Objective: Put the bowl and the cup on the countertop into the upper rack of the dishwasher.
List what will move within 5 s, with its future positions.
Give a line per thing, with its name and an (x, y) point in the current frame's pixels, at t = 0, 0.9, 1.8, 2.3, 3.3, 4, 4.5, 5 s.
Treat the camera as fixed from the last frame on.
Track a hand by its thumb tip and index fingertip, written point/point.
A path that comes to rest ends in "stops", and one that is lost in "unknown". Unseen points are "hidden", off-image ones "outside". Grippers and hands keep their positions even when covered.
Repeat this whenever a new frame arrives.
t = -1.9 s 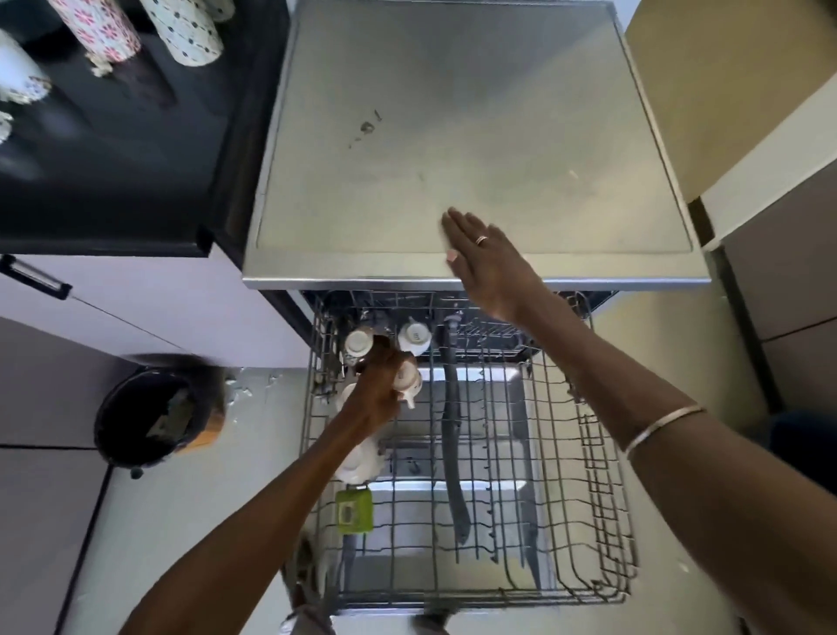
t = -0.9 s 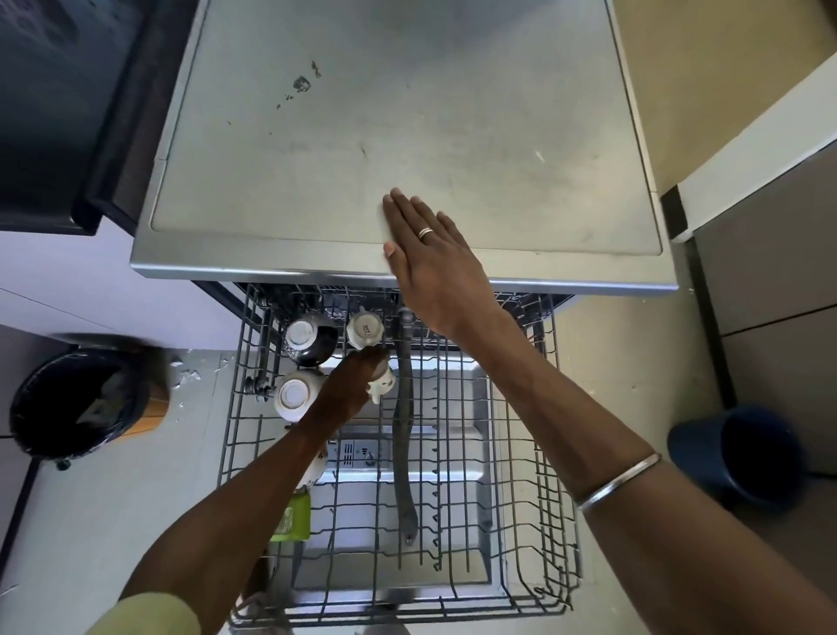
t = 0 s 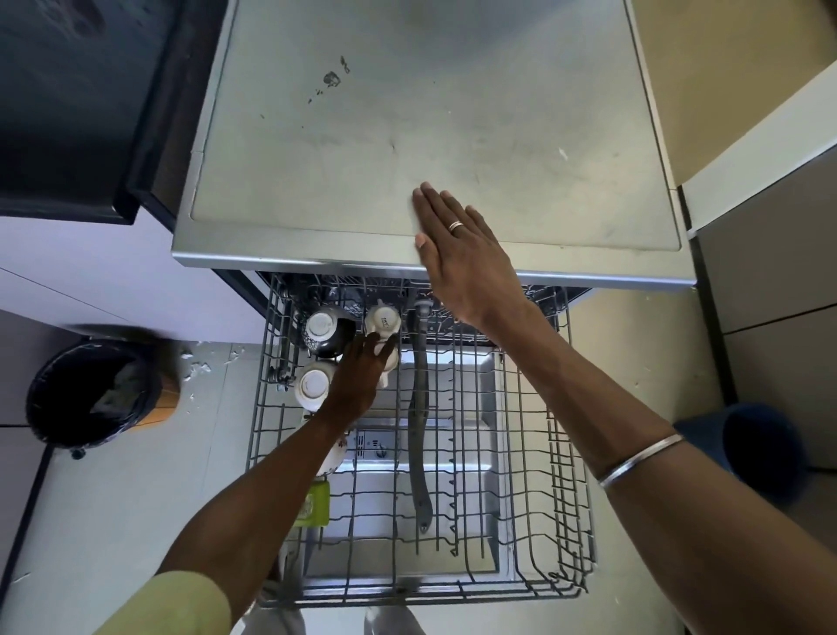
small white cup: outside outside outside (6, 146) (376, 413) (388, 422) (381, 414) (381, 403)
left hand: (357, 390)/(389, 343) outside outside (3, 162)/outside (382, 424)/(389, 408) (359, 438)/(401, 407) (364, 424)/(394, 412) (343, 432)/(383, 387)
right hand: (425, 234)/(425, 192) (340, 203)/(368, 144) (260, 194)/(288, 133) (261, 197)/(286, 128) (407, 218)/(417, 173) stops

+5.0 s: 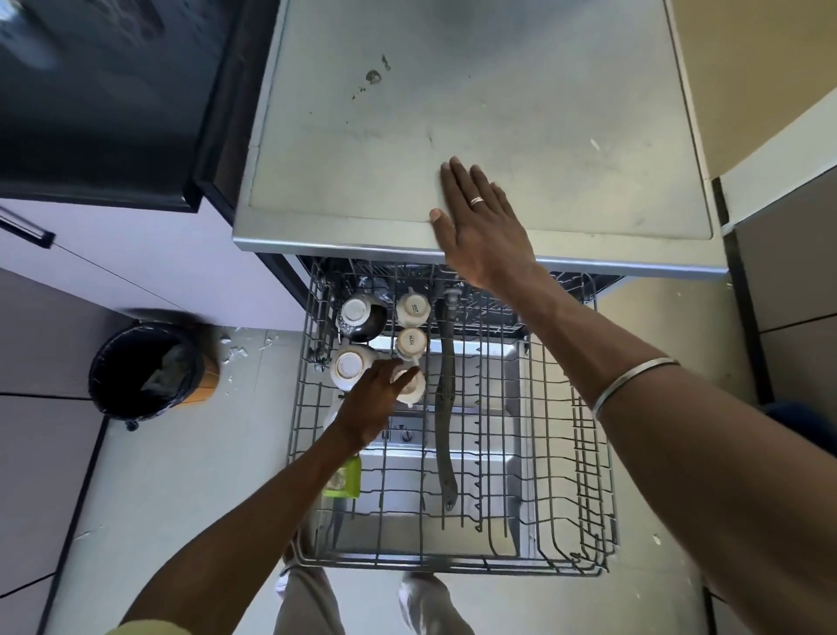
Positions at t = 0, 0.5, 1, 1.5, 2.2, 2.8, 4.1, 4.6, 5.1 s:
cream cup with floral rim: outside outside outside outside outside (199, 242) (407, 437) (410, 434) (403, 441)
left hand: (375, 409)/(413, 368) (189, 296)/(208, 276) outside outside outside (228, 271)/(169, 209) (403, 466)/(409, 418) (411, 461)/(407, 415) (369, 448)/(367, 405)
right hand: (439, 209)/(452, 167) (433, 214)/(448, 163) (408, 220)/(444, 168) (397, 210)/(445, 170) (395, 202)/(446, 163) (402, 200)/(443, 162) (408, 217)/(443, 174) stops

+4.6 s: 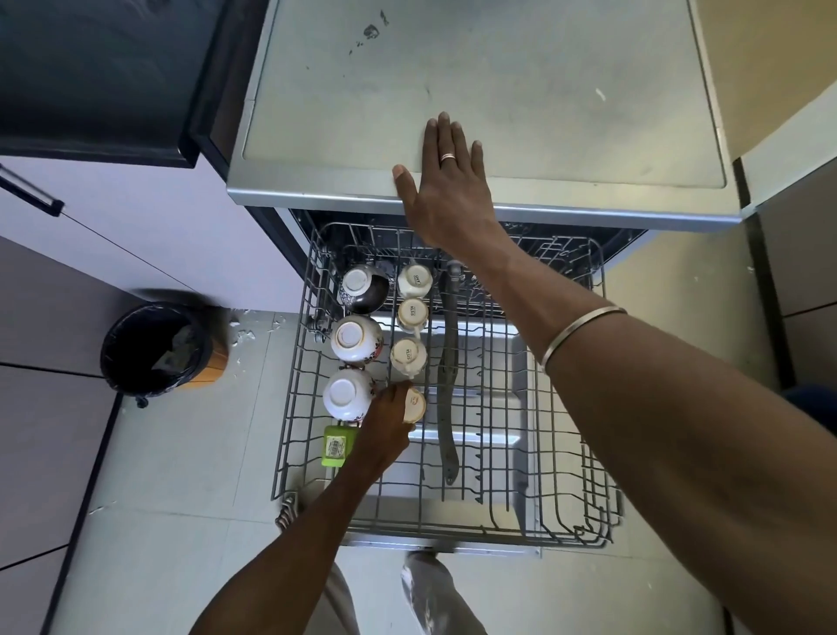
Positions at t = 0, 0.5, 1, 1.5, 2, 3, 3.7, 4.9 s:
small white cup: outside outside outside outside outside (341, 277) (403, 445) (389, 447)
left hand: (412, 431)/(409, 385) (369, 414)/(367, 371) (126, 211)/(147, 189) outside outside (359, 300)/(334, 235) (411, 475)/(404, 431) (344, 391)/(346, 377)
right hand: (404, 167)/(440, 124) (402, 169)/(438, 124) (282, 95)/(308, 42) (177, 54)/(206, 20) (196, 75)/(229, 41) (449, 177)/(467, 133) (439, 193)/(472, 140) (435, 194)/(468, 142)

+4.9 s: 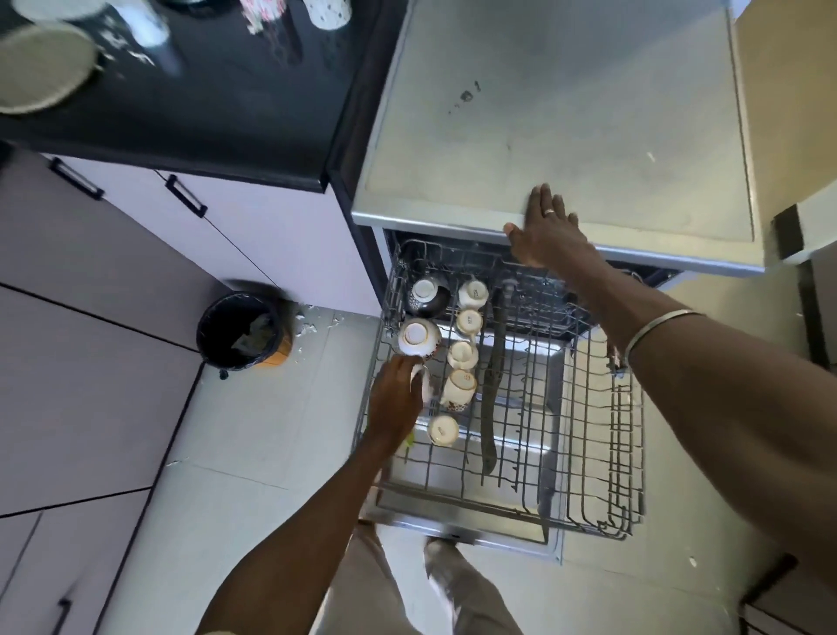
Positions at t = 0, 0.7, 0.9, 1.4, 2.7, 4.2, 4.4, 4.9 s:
small white cup: (141, 22) (141, 22) (141, 22) (147, 16) (433, 350) (445, 462) stops
left hand: (417, 373)/(419, 363) (194, 81)/(203, 72) (132, 28)/(128, 9) (148, 15)/outside (445, 373)/(444, 328) (465, 475)/(430, 447) (464, 466)/(433, 448) (451, 461)/(432, 448)
right hand: (508, 227)/(538, 188) (385, 119)/(410, 94) (372, 115)/(396, 92) (371, 119)/(398, 88) (516, 242)/(537, 207) (510, 259)/(540, 207) stops

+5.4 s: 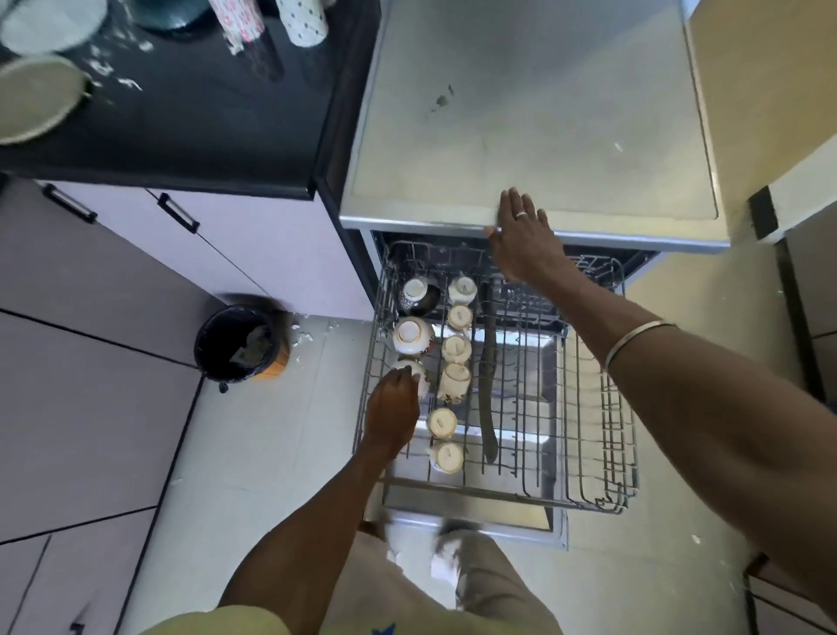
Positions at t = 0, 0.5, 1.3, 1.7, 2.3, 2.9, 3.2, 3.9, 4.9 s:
black-dotted cream mug: (302, 20) (302, 20) (302, 20) (303, 5) outside (627, 177) (617, 277) (582, 294) (579, 290)
left hand: (411, 391)/(412, 382) (357, 213)/(359, 203) (216, 30)/(219, 25) (230, 55)/(230, 49) (339, 95)/(338, 81) (524, 280)/(536, 257) (529, 323)/(535, 304) (489, 325)/(503, 306) (478, 313)/(492, 307)
right hand: (492, 229)/(510, 193) (429, 142)/(450, 108) (276, 5)/outside outside outside (624, 166)/(683, 137) (612, 275)/(656, 251) (562, 280)/(602, 290) (593, 291)/(624, 304)

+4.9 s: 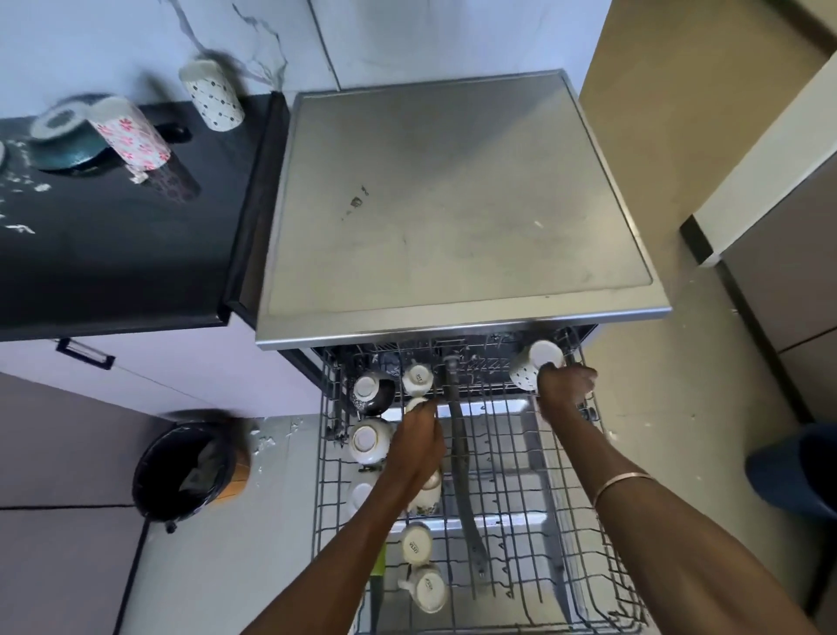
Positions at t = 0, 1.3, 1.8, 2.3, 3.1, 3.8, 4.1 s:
black-dotted cream mug: (212, 94) (212, 94) (211, 92) (219, 102) (420, 157) (572, 380) (556, 421)
left hand: (428, 421)/(443, 409) (113, 232)/(117, 205) (130, 200)/(126, 179) (120, 214)/(130, 200) (289, 275)/(295, 248) (447, 405)/(447, 372) (423, 432)/(428, 401)
right hand: (548, 370)/(584, 378) (193, 120)/(198, 116) (166, 94)/(205, 56) (172, 96)/(206, 57) (372, 142)/(433, 109) (553, 386)/(607, 361) (536, 415)/(593, 416)

